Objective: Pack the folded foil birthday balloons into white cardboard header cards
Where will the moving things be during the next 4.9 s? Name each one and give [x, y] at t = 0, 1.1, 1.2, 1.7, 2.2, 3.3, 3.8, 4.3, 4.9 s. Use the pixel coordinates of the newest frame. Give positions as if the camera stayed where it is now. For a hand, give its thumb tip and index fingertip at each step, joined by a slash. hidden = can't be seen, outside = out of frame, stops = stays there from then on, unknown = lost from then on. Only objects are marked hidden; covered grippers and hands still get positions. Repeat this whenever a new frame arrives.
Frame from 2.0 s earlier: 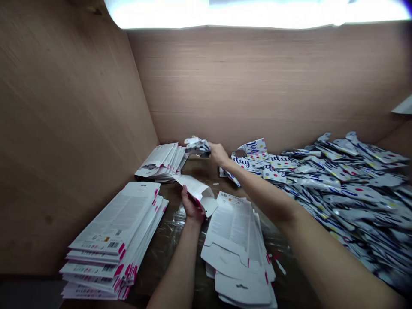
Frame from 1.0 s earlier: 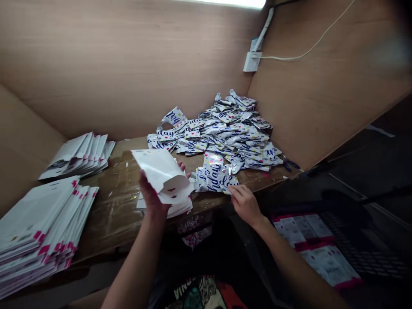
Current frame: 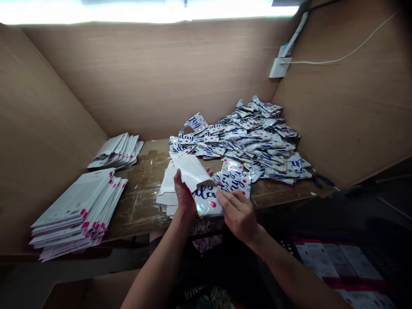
white cardboard header card: [192, 173] [181, 171] [180, 172] [180, 176] [174, 179] [149, 152] stops
white cardboard header card: hidden hidden hidden hidden hidden [181, 177] [187, 191] [184, 186] [181, 181]
folded foil birthday balloon: [209, 200] [186, 200] [187, 199] [175, 199] hidden hidden hidden hidden hidden
folded foil birthday balloon: [236, 180] [236, 180] [236, 180] [236, 180] [236, 180] [236, 180] [236, 180] [232, 189] [196, 213]
left hand: [180, 169]/[201, 164] [158, 170]/[180, 164] [161, 171]/[182, 165] [155, 178]/[176, 170] [146, 182]/[167, 173] [163, 179]/[161, 185] [175, 186]/[199, 176] [168, 181]/[191, 174] [164, 179]/[187, 171]
right hand: [227, 203]/[211, 191] [196, 205]/[176, 196] [196, 202]/[178, 193] [173, 215]/[166, 197] [155, 224]/[157, 197] [188, 192]/[190, 180] [204, 200]/[205, 211] [239, 192]/[250, 187] [211, 223]/[191, 207]

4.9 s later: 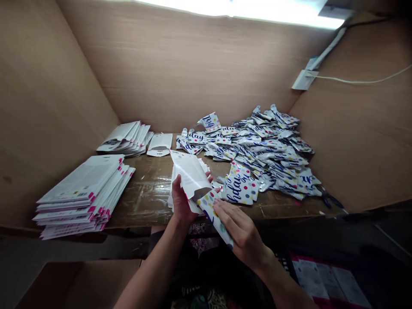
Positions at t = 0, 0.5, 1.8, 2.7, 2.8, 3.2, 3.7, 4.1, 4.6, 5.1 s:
white cardboard header card: [191, 178] [192, 174] [158, 140] [158, 140] [158, 140] [158, 140] [158, 140] [158, 140] [158, 140] hidden
white cardboard header card: hidden hidden [199, 186] [190, 179] [193, 179] [188, 172] [186, 172] [185, 173] [181, 136] [157, 141]
folded foil birthday balloon: [216, 215] [191, 208] hidden hidden hidden hidden hidden hidden hidden hidden
folded foil birthday balloon: [241, 186] [241, 186] [241, 186] [256, 182] [257, 187] [202, 212] [197, 209] [187, 193] hidden hidden
left hand: [181, 174]/[202, 168] [173, 177]/[193, 169] [182, 175]/[192, 176] [176, 166]/[201, 165] [178, 166]/[202, 164] [172, 168]/[198, 166] [172, 170]/[194, 166] [164, 171]/[189, 166] [189, 179]/[174, 169] [177, 184]/[171, 181]
right hand: [227, 227]/[211, 207] [197, 208]/[186, 195] [210, 194]/[207, 191] [258, 192]/[260, 184] [250, 201]/[251, 190] [218, 218]/[203, 213] [207, 206]/[192, 196] [194, 206]/[180, 190] [171, 149]/[173, 150] [191, 178]/[191, 178]

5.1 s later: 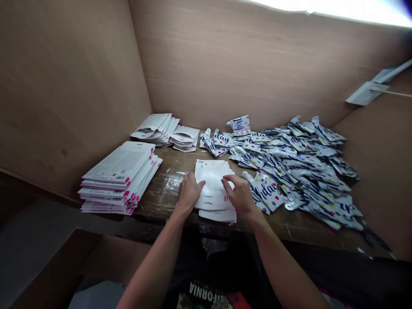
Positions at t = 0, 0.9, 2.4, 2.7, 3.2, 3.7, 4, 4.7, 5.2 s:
white cardboard header card: [212, 184] [222, 186] [209, 174] [208, 172] [190, 160] [204, 136] [189, 136] stops
white cardboard header card: hidden hidden hidden hidden hidden [204, 188] [209, 188] [233, 195] [228, 182]
folded foil birthday balloon: [266, 192] [266, 192] [224, 208] [219, 203] hidden hidden hidden hidden hidden
left hand: [203, 183]/[197, 179] [213, 179]/[210, 183] [205, 173]/[225, 169] [200, 173]/[222, 170] [179, 161]/[204, 159] [202, 176]/[191, 168] [200, 184]/[194, 176] [216, 180]/[237, 180] [207, 170]/[231, 169]
right hand: [223, 181]/[221, 181] [243, 203]/[239, 191] [233, 217]/[221, 210] [221, 216]/[215, 200] [193, 192]/[188, 177] [198, 150]/[198, 152] [187, 149]/[189, 145] [245, 206]/[236, 204] [260, 205]/[267, 190]

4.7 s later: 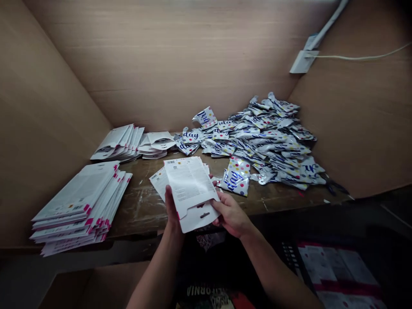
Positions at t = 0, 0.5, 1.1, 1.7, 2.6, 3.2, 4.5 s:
white cardboard header card: [192, 192] [184, 181] [182, 182] [183, 183] [189, 179] [181, 157] [162, 140]
folded foil birthday balloon: [236, 177] [236, 176] [259, 188] [241, 204] [202, 212] hidden hidden
left hand: [170, 183]/[198, 176] [163, 176]/[193, 166] [160, 176]/[189, 163] [161, 178]/[191, 165] [180, 176]/[204, 173] [166, 176]/[180, 170] [161, 190]/[196, 175]
right hand: [206, 199]/[203, 199] [232, 191]/[237, 175] [274, 189]/[270, 188] [254, 220]/[246, 213] [206, 212]/[196, 207] [175, 177]/[178, 177] [206, 206]/[204, 201]

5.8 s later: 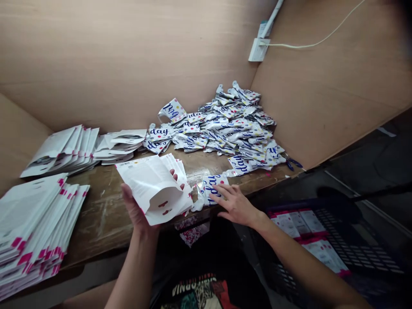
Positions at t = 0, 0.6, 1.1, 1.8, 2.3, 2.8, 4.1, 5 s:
white cardboard header card: [153, 187] [161, 176] [167, 176] [161, 171] [128, 148] [129, 141] stops
white cardboard header card: hidden hidden hidden hidden [161, 187] [161, 188] [172, 185] [160, 180]
folded foil birthday balloon: [212, 189] [196, 199] [174, 212] hidden hidden hidden hidden hidden
folded foil birthday balloon: [242, 164] [242, 164] [242, 164] [242, 164] [242, 164] [242, 164] [242, 164] [226, 197]
left hand: [121, 185]/[159, 169] [145, 176]/[172, 167] [144, 179]/[176, 169] [114, 185]/[152, 171] [148, 191]/[138, 186] [141, 190]/[140, 188] [153, 185]/[176, 168] [132, 177]/[164, 163]
right hand: [221, 209]/[210, 195] [209, 209]/[200, 210] [172, 225]/[161, 221] [142, 215]/[143, 199] [108, 165]/[108, 158] [178, 195]/[180, 188] [206, 187]/[207, 193] [231, 205]/[223, 200]

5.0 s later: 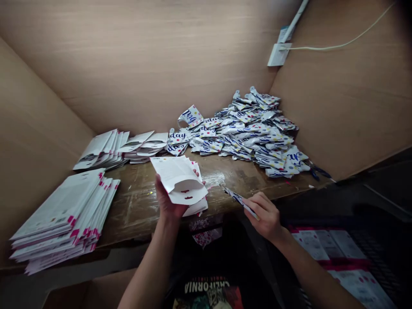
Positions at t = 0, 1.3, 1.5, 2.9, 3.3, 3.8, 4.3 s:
white cardboard header card: [179, 179] [140, 142] [127, 143] [156, 140] stops
white cardboard header card: hidden [175, 193] [175, 193] [207, 182] [197, 182] [200, 188] [196, 191]
left hand: [156, 173]/[183, 163] [172, 183]/[156, 175] [170, 190]/[163, 185] [194, 177]/[214, 166] [181, 175]/[203, 165] [181, 177]/[206, 166] [174, 179]/[202, 169]
right hand: [246, 209]/[237, 203] [144, 156]/[139, 151] [127, 156]/[126, 147] unknown

